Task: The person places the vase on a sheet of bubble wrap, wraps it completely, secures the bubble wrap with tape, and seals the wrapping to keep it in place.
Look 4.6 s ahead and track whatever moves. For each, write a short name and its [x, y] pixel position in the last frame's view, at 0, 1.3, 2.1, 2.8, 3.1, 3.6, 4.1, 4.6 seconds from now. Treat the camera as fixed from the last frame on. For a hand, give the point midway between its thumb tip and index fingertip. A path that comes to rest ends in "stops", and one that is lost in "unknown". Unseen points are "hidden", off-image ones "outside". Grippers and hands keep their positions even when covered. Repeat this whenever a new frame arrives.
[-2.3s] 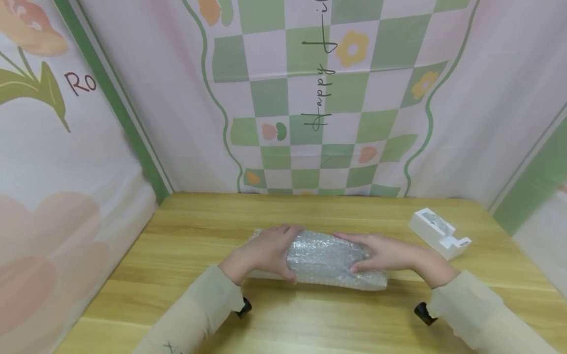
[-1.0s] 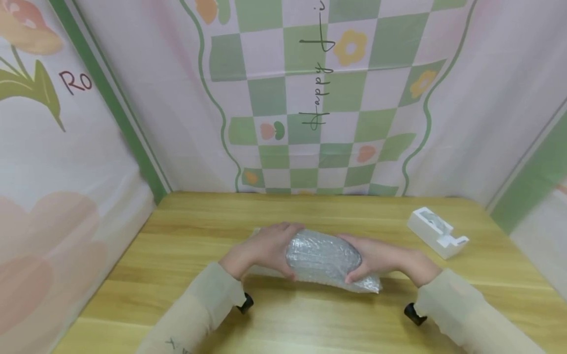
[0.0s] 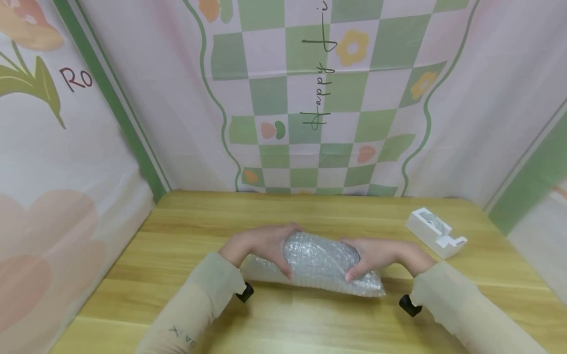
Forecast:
right hand: [352, 258] [351, 255] [357, 240] [362, 251] [359, 254] [358, 252] stops

